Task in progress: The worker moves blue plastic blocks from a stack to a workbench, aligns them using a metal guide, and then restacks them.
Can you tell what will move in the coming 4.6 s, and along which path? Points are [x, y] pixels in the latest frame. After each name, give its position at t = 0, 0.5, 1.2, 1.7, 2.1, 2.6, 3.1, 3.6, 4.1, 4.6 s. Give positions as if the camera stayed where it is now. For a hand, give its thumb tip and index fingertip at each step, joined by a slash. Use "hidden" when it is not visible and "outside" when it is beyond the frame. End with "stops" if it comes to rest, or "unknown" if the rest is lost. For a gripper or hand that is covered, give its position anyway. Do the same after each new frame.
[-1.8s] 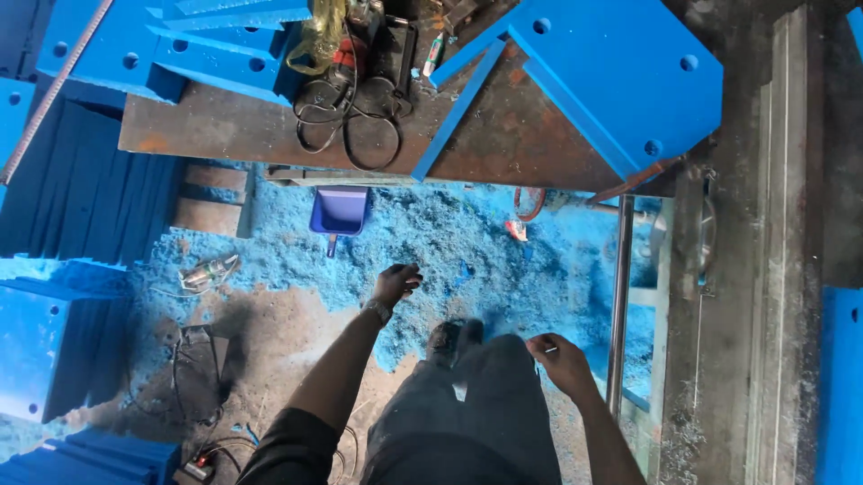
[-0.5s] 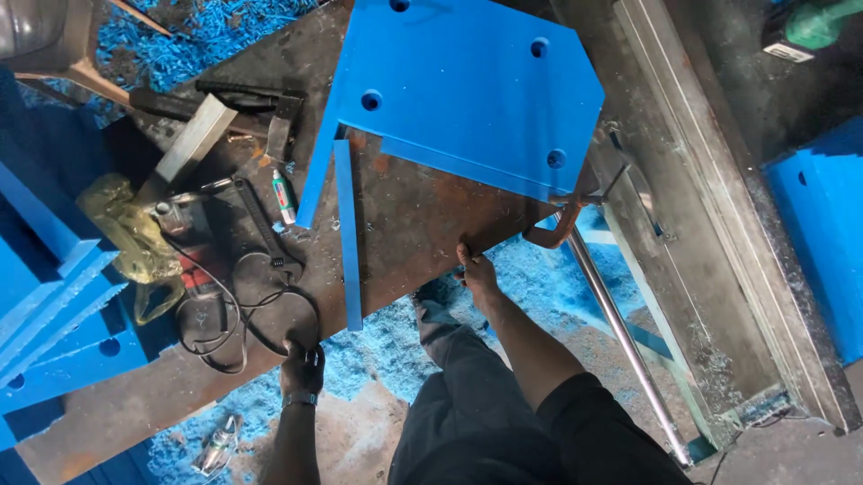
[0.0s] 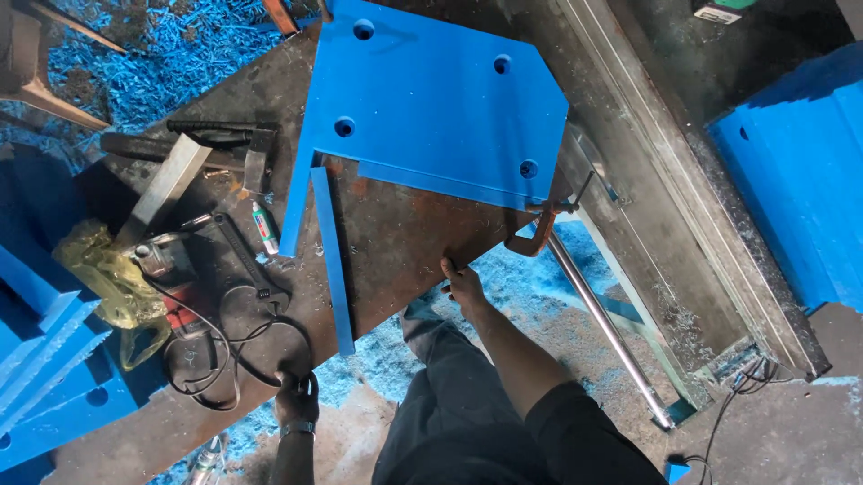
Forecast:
rusty metal sliding saw table: [313, 256] [320, 258] [318, 259] [317, 260] [318, 259] [318, 257] [317, 253] [319, 254] [323, 249] [329, 280]
left hand: [276, 371]/[290, 369] [282, 372]/[293, 370] [276, 372]/[290, 371] [273, 373]/[290, 371] [274, 374]/[291, 373] [276, 370]/[291, 368] [287, 366]/[291, 361] [300, 377]/[284, 363] [277, 362]/[296, 369] [294, 373]/[307, 375]
right hand: [442, 260]/[442, 273] [445, 261]/[445, 272] [443, 263]/[444, 276] [442, 264]/[444, 277] [443, 264]/[444, 279] [443, 264]/[444, 277] [445, 259]/[446, 278] [444, 260]/[447, 277] [450, 249]/[451, 267] [528, 258]/[525, 272]

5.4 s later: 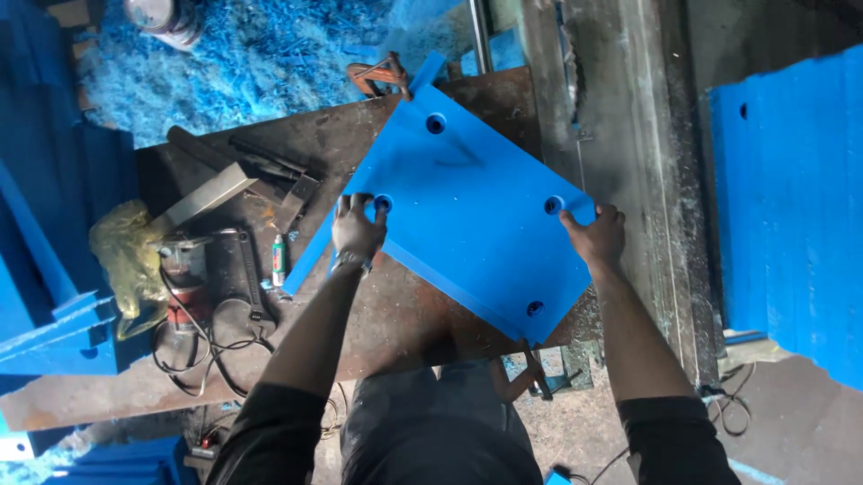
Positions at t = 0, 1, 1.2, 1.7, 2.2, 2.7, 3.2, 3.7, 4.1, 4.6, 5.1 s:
blue plastic plate with cut corner: [475, 213] [496, 221] [498, 221] [412, 258] outside outside outside outside outside outside outside
left hand: [381, 210]/[368, 202] [395, 212]/[377, 198] [387, 219]/[363, 192] [242, 403]/[183, 373] outside outside outside outside outside outside outside
right hand: [563, 209]/[596, 210] [594, 218]/[623, 230] [624, 237]/[671, 236] [647, 105]/[653, 91] [205, 377]/[181, 334] outside outside outside outside outside outside

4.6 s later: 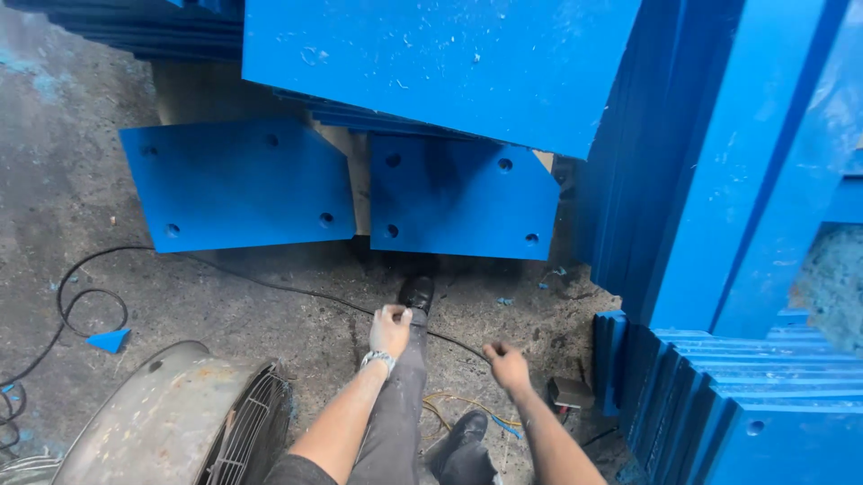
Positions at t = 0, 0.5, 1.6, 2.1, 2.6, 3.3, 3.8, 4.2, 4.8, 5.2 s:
blue plastic plate with cut corner: [458, 197] [458, 197] [366, 185] [305, 155] [258, 95] [258, 95] hidden hidden hidden hidden
left hand: [407, 310]/[401, 311] [406, 306]/[407, 311] [301, 207]/[307, 196] [220, 178]/[238, 174] [288, 242]/[295, 243] outside outside outside outside outside
right hand: [483, 345]/[487, 349] [541, 373]/[537, 377] [536, 234]/[527, 262] [446, 214]/[443, 250] [436, 271]/[461, 273] [284, 396]/[297, 397] outside outside outside outside

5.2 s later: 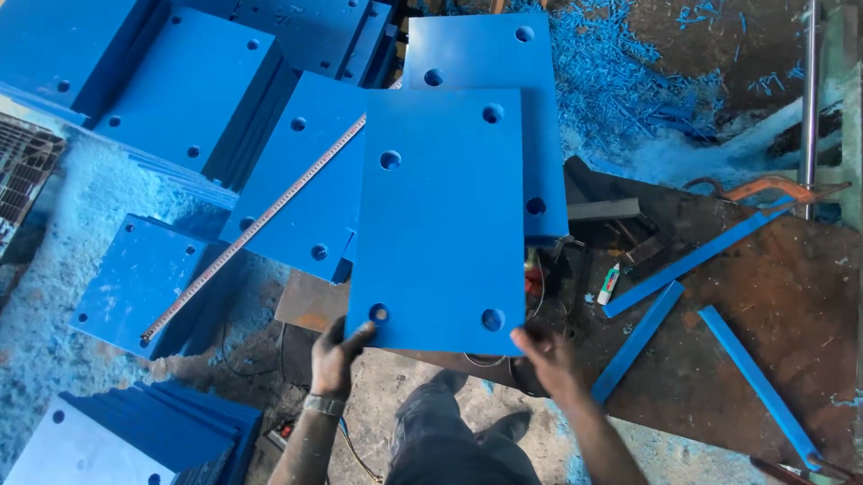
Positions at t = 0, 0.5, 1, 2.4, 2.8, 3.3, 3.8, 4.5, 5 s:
rectangular blue plastic plate: [440, 220] [425, 255] [577, 342] outside outside outside [862, 294] [860, 302] [849, 303]
left hand: [374, 322]/[362, 317] [341, 305]/[334, 322] [380, 320]/[381, 304] outside [842, 193]/[794, 182] [811, 203]/[773, 190] [806, 211]/[773, 195] [786, 220]/[769, 204] [787, 240]/[789, 218]
right hand: [511, 333]/[518, 341] [502, 240]/[515, 253] outside outside outside outside outside outside outside

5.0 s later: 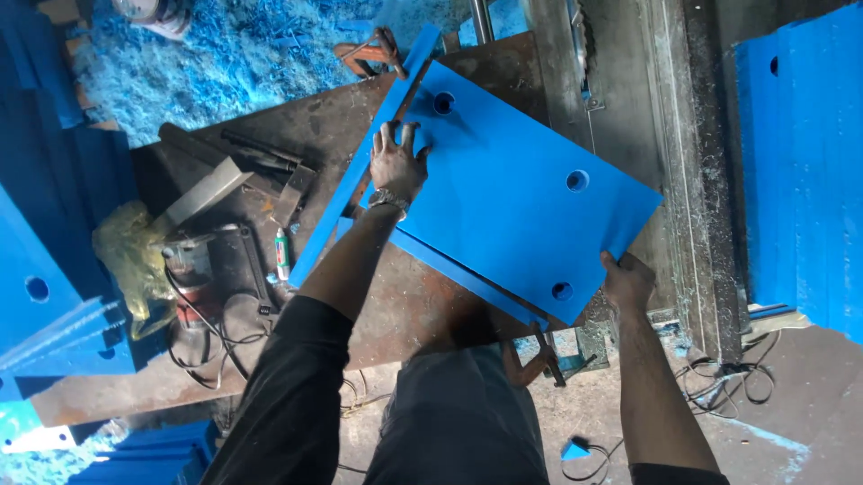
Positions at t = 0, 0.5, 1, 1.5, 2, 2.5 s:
rectangular blue plastic plate: [507, 193] [522, 173] [527, 178] [521, 173] [526, 172] [516, 171]
left hand: [428, 152]/[412, 130] [415, 198]/[409, 179] [416, 200]/[404, 181] [418, 221]/[409, 178] [420, 210]/[412, 183] [409, 209]/[401, 181]
right hand: [600, 255]/[608, 263] [622, 246]/[629, 250] [629, 251]/[630, 257] [612, 244]/[619, 256] [610, 244]/[620, 244] [598, 251]/[620, 248]

